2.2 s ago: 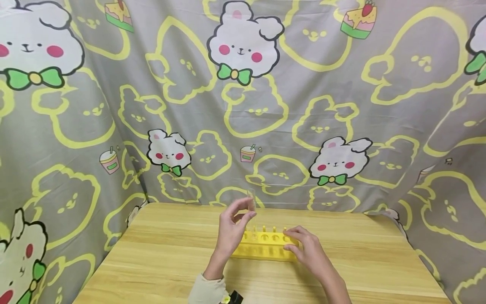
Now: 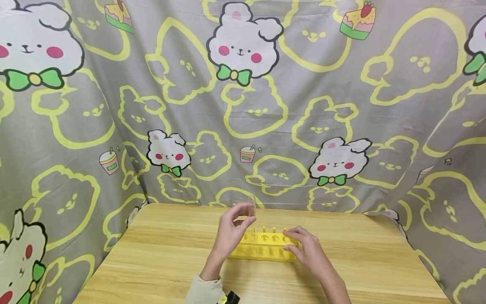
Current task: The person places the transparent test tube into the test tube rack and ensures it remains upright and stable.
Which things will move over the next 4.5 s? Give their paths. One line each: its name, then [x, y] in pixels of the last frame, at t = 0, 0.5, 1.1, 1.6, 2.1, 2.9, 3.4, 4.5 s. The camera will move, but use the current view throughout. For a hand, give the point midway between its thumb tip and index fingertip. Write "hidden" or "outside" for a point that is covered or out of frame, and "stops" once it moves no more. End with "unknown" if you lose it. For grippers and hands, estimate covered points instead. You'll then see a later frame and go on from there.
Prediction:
transparent test tube: [253, 217] [252, 219] [253, 221] [253, 221] [253, 222] [253, 225] [253, 226] [252, 229]
left hand: [255, 213] [256, 215] [256, 218] [257, 220] [257, 221] [256, 224] stops

